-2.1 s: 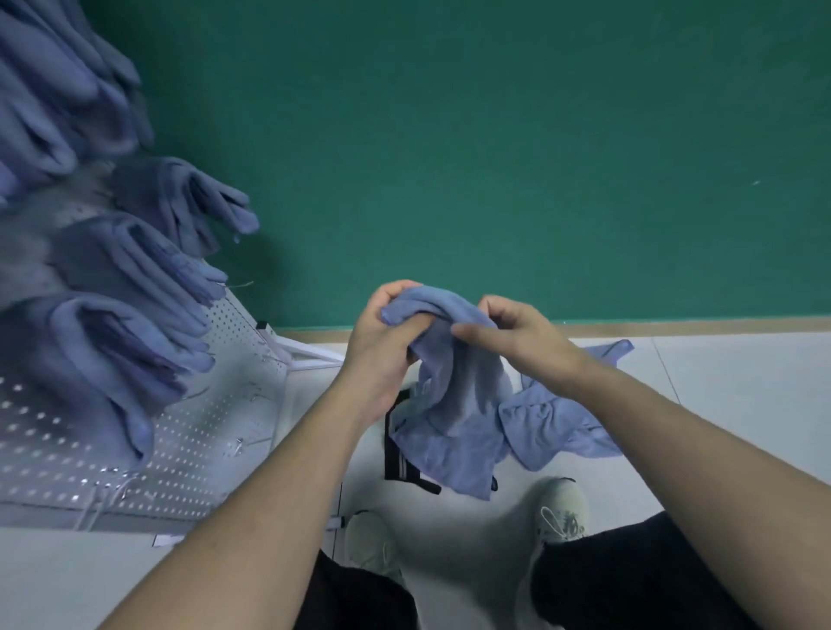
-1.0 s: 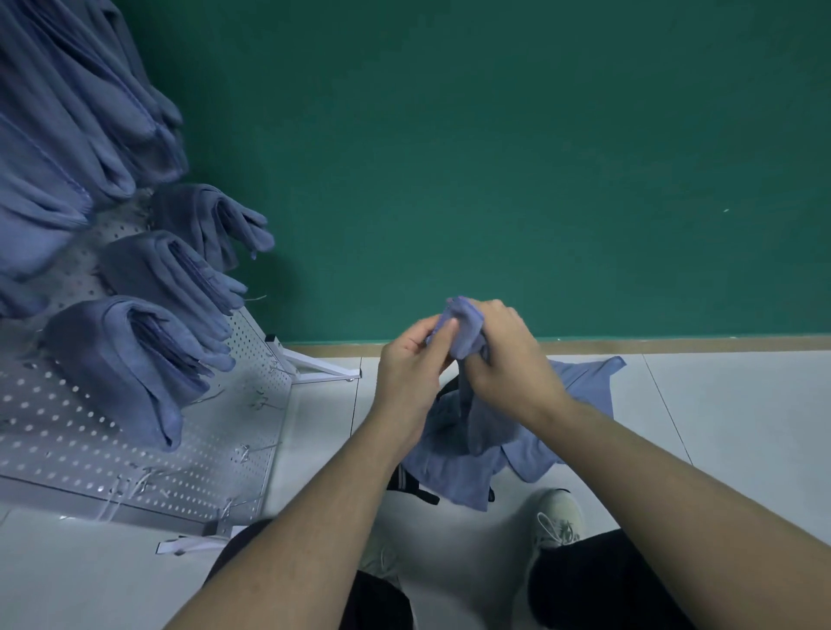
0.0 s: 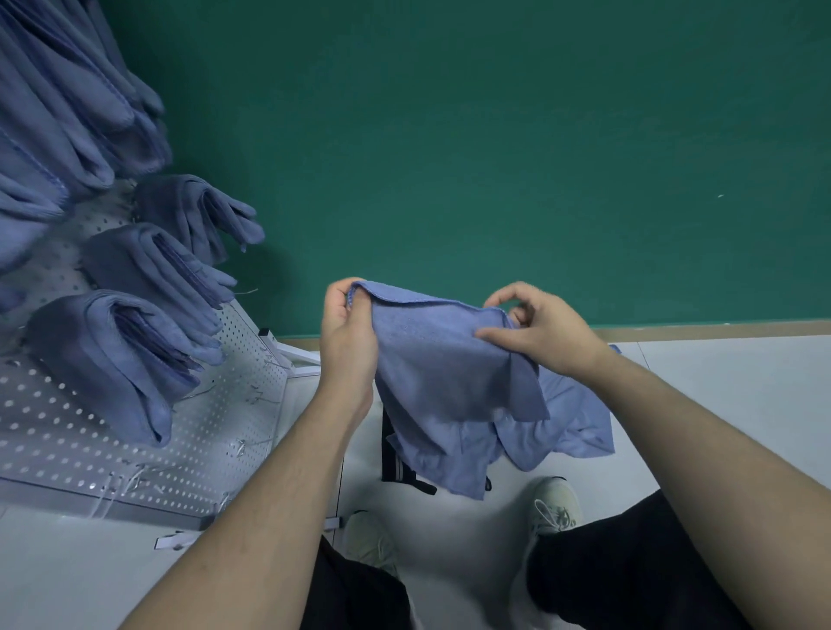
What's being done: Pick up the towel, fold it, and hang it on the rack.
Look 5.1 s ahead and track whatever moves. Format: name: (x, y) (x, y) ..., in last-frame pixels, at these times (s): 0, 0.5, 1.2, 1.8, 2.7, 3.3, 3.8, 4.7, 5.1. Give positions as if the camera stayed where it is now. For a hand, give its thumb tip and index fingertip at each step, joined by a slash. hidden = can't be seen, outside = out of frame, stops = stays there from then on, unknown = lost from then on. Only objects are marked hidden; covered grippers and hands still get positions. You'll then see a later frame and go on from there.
blue towel: (441, 370) (454, 375) (450, 369) (454, 373) (457, 382) (463, 387) (448, 374) (475, 380) (482, 368)
left hand: (360, 287)/(372, 287) (407, 304)/(401, 300) (423, 309)/(429, 299) (422, 312)/(441, 311) (450, 317)/(449, 326) (467, 316)/(472, 326) (396, 299)/(410, 311) (392, 267)/(404, 288) (374, 219)/(388, 259)
right hand: (477, 329)/(489, 312) (524, 304)/(531, 319) (486, 310)/(469, 301) (468, 309)/(478, 308) (459, 330)/(458, 332) (462, 319)/(486, 325) (484, 355)/(501, 352) (502, 287)/(556, 294) (515, 242)/(552, 201)

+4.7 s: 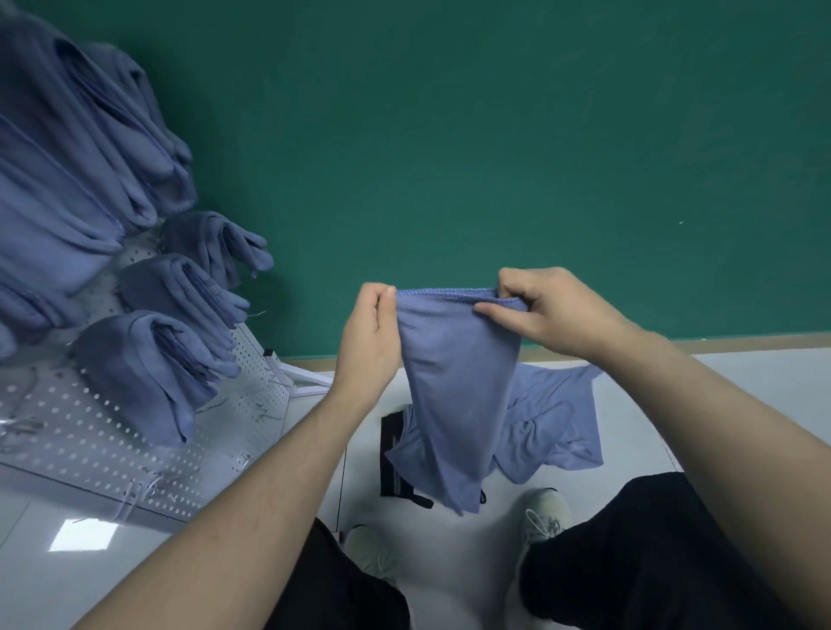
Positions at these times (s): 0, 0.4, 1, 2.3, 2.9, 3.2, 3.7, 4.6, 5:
blue towel: (458, 383) (462, 370) (472, 356) (463, 427) (472, 394) (463, 420) (486, 426) (464, 430) (484, 429)
left hand: (387, 289)/(397, 307) (372, 250)/(384, 282) (437, 297)/(443, 279) (401, 245)/(438, 294) (419, 296)/(395, 250) (402, 299)/(389, 289) (431, 316)/(416, 301) (414, 332)/(412, 316) (423, 362)/(429, 304)
right hand: (479, 304)/(523, 309) (485, 267)/(511, 236) (492, 206)/(519, 146) (495, 294)/(496, 306) (493, 307)/(495, 228) (507, 312)/(487, 265) (517, 273)/(498, 243) (485, 338)/(479, 293) (502, 338)/(491, 306)

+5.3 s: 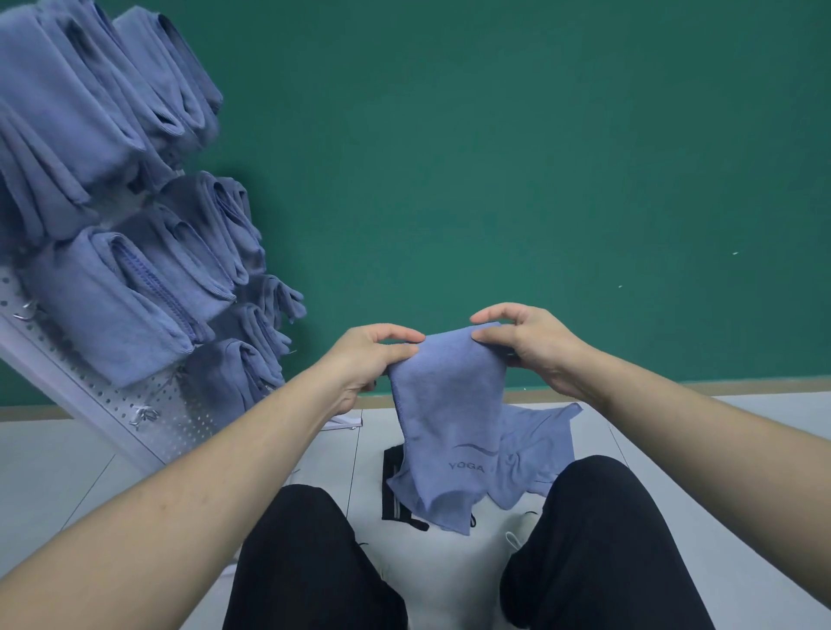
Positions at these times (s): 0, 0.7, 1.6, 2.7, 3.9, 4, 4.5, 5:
blue towel: (449, 405) (449, 413) (446, 418) (446, 396) (430, 403) (429, 396) (432, 385) (425, 384)
left hand: (415, 349)/(423, 343) (417, 364)/(426, 340) (415, 364)/(418, 353) (388, 314)/(396, 325) (416, 324)/(414, 328) (419, 322)/(417, 326) (403, 324)/(416, 312) (364, 331)/(374, 314)
right hand: (472, 335)/(470, 325) (477, 371)/(466, 357) (482, 370)/(479, 366) (438, 344)/(465, 321) (423, 349)/(425, 333) (439, 355)/(415, 325) (422, 355)/(453, 327) (411, 397)/(435, 399)

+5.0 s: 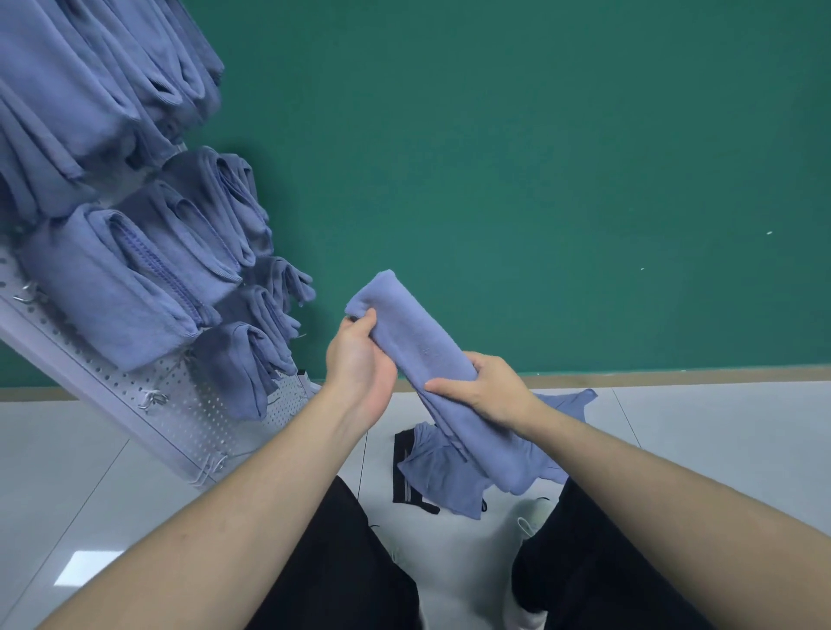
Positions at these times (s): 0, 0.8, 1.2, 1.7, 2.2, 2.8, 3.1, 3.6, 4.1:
blue towel: (439, 370) (373, 385) (292, 417) (202, 382) (175, 368) (176, 385) (176, 391) (180, 395) (194, 403)
left hand: (375, 315)/(385, 297) (323, 383)/(301, 351) (303, 397)/(278, 416) (198, 374)/(193, 389) (157, 349)/(166, 347) (152, 347)/(167, 353) (148, 352)/(180, 357) (156, 369)/(163, 358) (181, 406)/(150, 376)
right hand: (424, 383)/(449, 386) (371, 397)/(395, 376) (297, 414)/(306, 389) (229, 358)/(231, 360) (190, 336)/(191, 342) (205, 323)/(210, 332) (191, 356)/(204, 360) (200, 361)/(201, 358) (174, 386)/(191, 365)

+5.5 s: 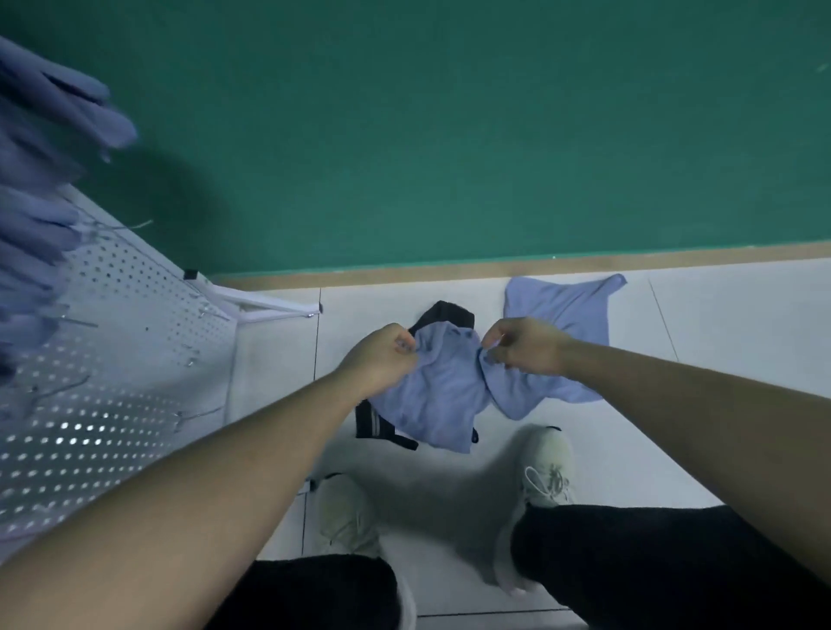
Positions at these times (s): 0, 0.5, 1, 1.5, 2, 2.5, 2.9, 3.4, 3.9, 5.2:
blue towel: (565, 325) (547, 331) (542, 323) (488, 323) (495, 433) (493, 567) (482, 437) (466, 415) (464, 410) (464, 435)
left hand: (417, 354)/(415, 352) (445, 368)/(449, 362) (450, 369)/(452, 355) (445, 317)/(421, 263) (441, 339)/(440, 334) (433, 350)/(447, 346) (398, 345)/(378, 362) (335, 312)/(313, 355) (286, 273)/(293, 313) (428, 307)/(432, 297)
right hand: (489, 351)/(485, 351) (509, 367)/(488, 345) (491, 348)/(493, 346) (497, 274)/(518, 266) (517, 285)/(542, 283) (445, 359)/(454, 364) (560, 266)/(579, 258) (614, 221)/(582, 250) (577, 240)/(596, 268) (468, 290)/(488, 302)

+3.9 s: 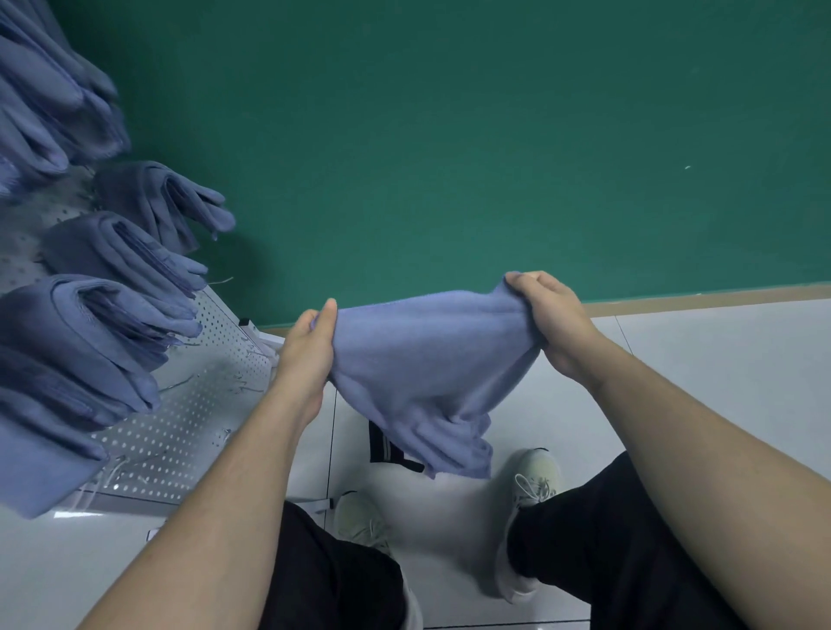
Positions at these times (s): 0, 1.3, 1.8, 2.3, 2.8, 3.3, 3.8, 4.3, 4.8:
blue towel: (435, 361) (437, 379) (432, 393) (432, 393) (432, 395) (431, 387) (422, 375) (429, 367) (468, 320)
left hand: (333, 298)/(336, 323) (418, 317)/(422, 313) (418, 315)/(419, 314) (414, 320)/(421, 314) (409, 318)/(414, 314) (406, 309)/(419, 313) (376, 296)/(385, 298) (367, 275)/(370, 288) (336, 134)/(347, 156)
right hand: (505, 274)/(517, 289) (442, 307)/(453, 311) (421, 319)/(428, 326) (421, 319)/(420, 324) (433, 333)/(406, 325) (428, 329)/(442, 313) (438, 333)/(451, 327) (473, 297)/(503, 290) (500, 157)/(563, 110)

